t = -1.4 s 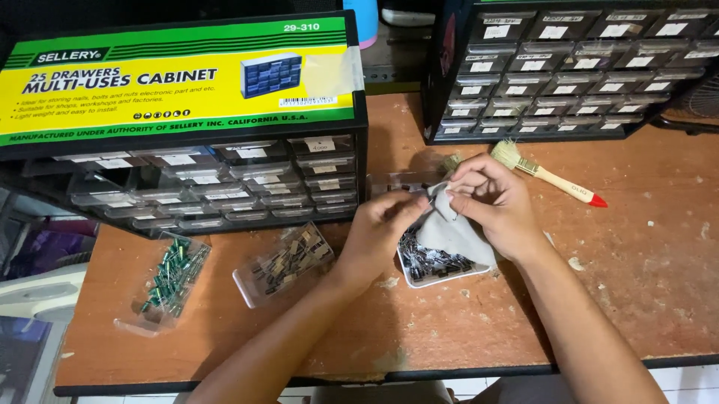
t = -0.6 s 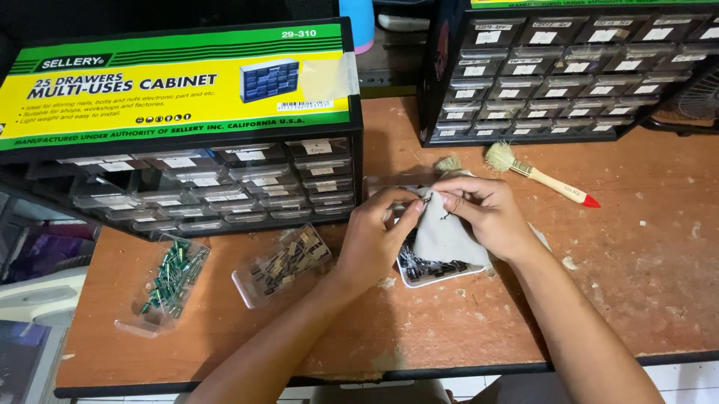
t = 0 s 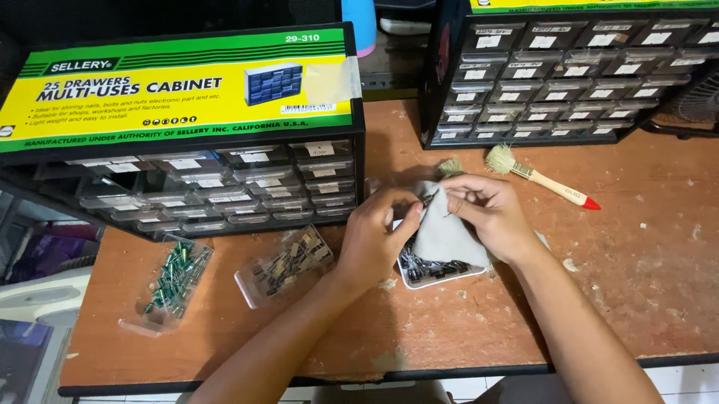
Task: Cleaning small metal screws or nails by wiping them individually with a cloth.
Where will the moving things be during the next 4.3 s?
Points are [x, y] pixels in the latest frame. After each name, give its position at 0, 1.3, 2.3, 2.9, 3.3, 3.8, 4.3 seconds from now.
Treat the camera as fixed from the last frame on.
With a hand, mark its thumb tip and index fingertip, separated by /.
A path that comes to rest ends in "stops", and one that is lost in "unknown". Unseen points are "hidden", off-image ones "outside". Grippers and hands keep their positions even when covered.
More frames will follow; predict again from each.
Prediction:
left hand: [418, 207]/[416, 204] [413, 206]/[410, 205] [421, 209]/[420, 208] [428, 201]/[433, 204] [430, 214]/[425, 208] [415, 208]/[413, 208] [415, 207]/[414, 205]
right hand: [439, 204]/[433, 188] [431, 208]/[428, 192] [441, 204]/[436, 192] [450, 198]/[441, 193] [453, 202]/[441, 201] [441, 205]/[432, 191] [438, 209]/[431, 195]

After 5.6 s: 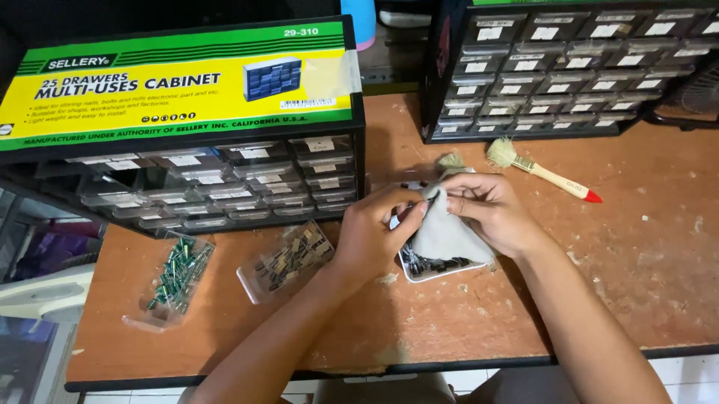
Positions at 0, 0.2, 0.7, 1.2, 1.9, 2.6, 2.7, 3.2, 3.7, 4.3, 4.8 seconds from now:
light grey cloth: [446, 230] [448, 233] [447, 238] [446, 236] [445, 234] [453, 221] [448, 235] [447, 240] [445, 234] [458, 207] [447, 215]
left hand: [424, 205]/[422, 205] [430, 204]/[432, 201] [431, 204]/[427, 198] [428, 197]/[429, 202] [428, 205]/[417, 201] [418, 201]/[421, 199] [420, 202]/[425, 198] [415, 191]/[416, 180] [424, 213]/[416, 190] [416, 202]/[403, 191] [392, 207]/[412, 192]
right hand: [436, 204]/[430, 190] [448, 202]/[439, 191] [434, 219]/[428, 202] [425, 222]/[425, 204] [432, 210]/[432, 195] [442, 193]/[437, 177] [423, 206]/[417, 192] [428, 213]/[423, 206] [427, 207]/[419, 197] [463, 170]/[462, 162] [440, 184]/[439, 174]

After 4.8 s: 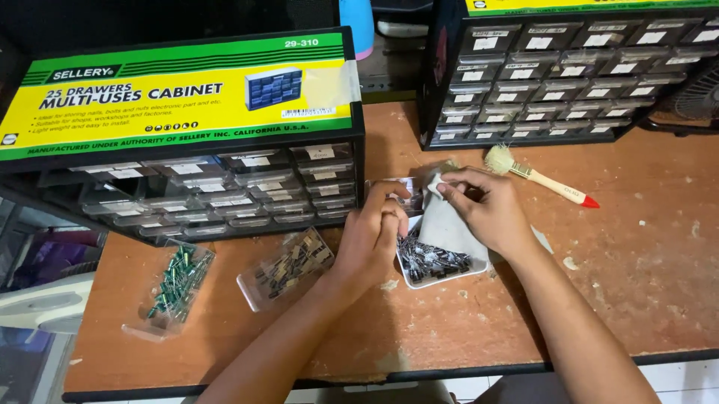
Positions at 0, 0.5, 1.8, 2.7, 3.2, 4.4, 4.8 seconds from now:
light grey cloth: [446, 221] [447, 222] [448, 231] [448, 236] [448, 236] [455, 221] [446, 238]
left hand: [391, 213]/[410, 199] [390, 209]/[406, 191] [405, 208]/[412, 190] [429, 213]/[424, 206] [419, 216]/[423, 216] [419, 209]/[418, 204] [422, 213]/[417, 210]
right hand: [439, 190]/[437, 181] [439, 187]/[441, 174] [444, 201]/[443, 188] [432, 208]/[427, 195] [439, 210]/[434, 196] [454, 189]/[450, 170] [428, 214]/[426, 198]

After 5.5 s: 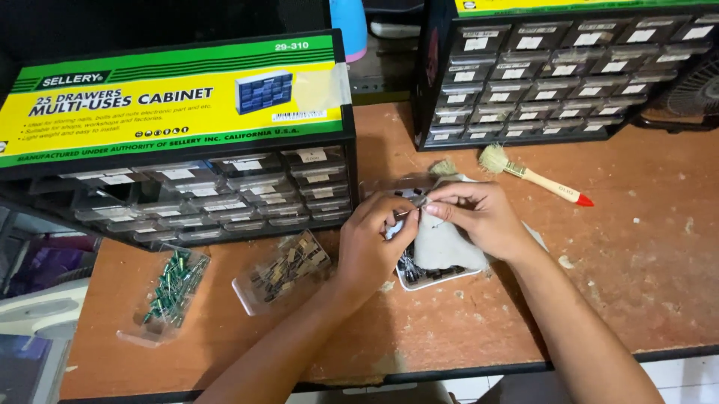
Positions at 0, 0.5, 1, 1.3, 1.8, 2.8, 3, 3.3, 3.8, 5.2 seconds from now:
light grey cloth: [442, 241] [443, 237] [447, 242] [447, 246] [446, 245] [458, 223] [451, 223] [445, 244] [442, 245] [446, 240]
small black capacitor with wire leads: [413, 210] [422, 206] [428, 215] [421, 210] [422, 212] [423, 217] [417, 208] hidden hidden [421, 207]
left hand: [415, 210]/[412, 211] [418, 213]/[415, 208] [422, 222]/[419, 215] [419, 217]/[415, 212] [422, 208]/[418, 204] [414, 219]/[422, 215] [404, 211]/[413, 208] [417, 215]/[425, 204] [418, 213]/[410, 199] [417, 210]/[416, 207]
right hand: [427, 211]/[423, 202] [434, 203]/[427, 193] [439, 209]/[427, 205] [427, 216]/[419, 208] [422, 216]/[419, 206] [460, 185]/[459, 176] [454, 191]/[453, 178] [422, 214]/[415, 207] [420, 223]/[423, 219] [436, 207]/[431, 200]

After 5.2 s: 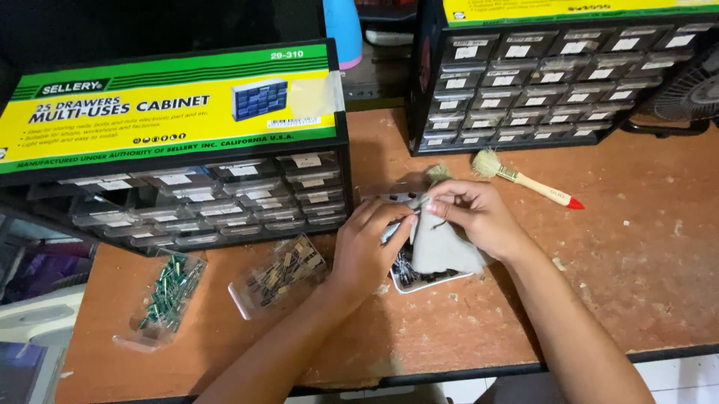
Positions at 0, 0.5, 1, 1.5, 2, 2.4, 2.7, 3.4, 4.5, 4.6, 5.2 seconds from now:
light grey cloth: [440, 244] [465, 207] [465, 211] [460, 216] [460, 217] [459, 215] [447, 223] [439, 240] stops
left hand: [411, 214]/[410, 211] [399, 209]/[405, 203] [391, 214]/[401, 189] [420, 264]/[412, 256] [420, 259]/[411, 255] [414, 220]/[414, 218] [412, 214]/[410, 207] [414, 219]/[413, 208] [420, 215]/[422, 216] [416, 214]/[418, 214] [416, 214]/[414, 214]
right hand: [430, 211]/[425, 204] [486, 159]/[483, 152] [482, 163]/[480, 157] [472, 172]/[470, 167] [471, 174]/[469, 169] [472, 171]/[469, 166] [454, 185]/[450, 174] [424, 210]/[421, 202] [416, 218]/[419, 215] [419, 216]/[426, 212] [424, 215]/[419, 205]

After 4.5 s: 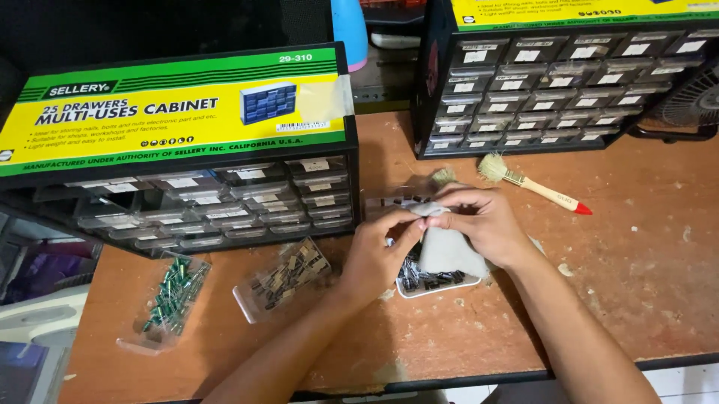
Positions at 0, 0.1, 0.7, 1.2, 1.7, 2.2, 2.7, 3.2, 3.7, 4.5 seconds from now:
left hand: [426, 219]/[427, 221] [422, 218]/[424, 218] [421, 218]/[420, 218] [419, 220]/[415, 218] [424, 219]/[425, 217] [422, 223]/[421, 218] [424, 228]/[424, 230] [427, 223]/[424, 224] [422, 214]/[421, 214] [409, 215]/[414, 218]
right hand: [422, 223]/[424, 219] [424, 220]/[432, 216] [429, 219]/[424, 209] [432, 221]/[423, 208] [437, 217]/[427, 208] [431, 224]/[425, 212] [447, 223]/[435, 211] [441, 216]/[431, 212] [428, 219]/[424, 200] [427, 216]/[425, 199]

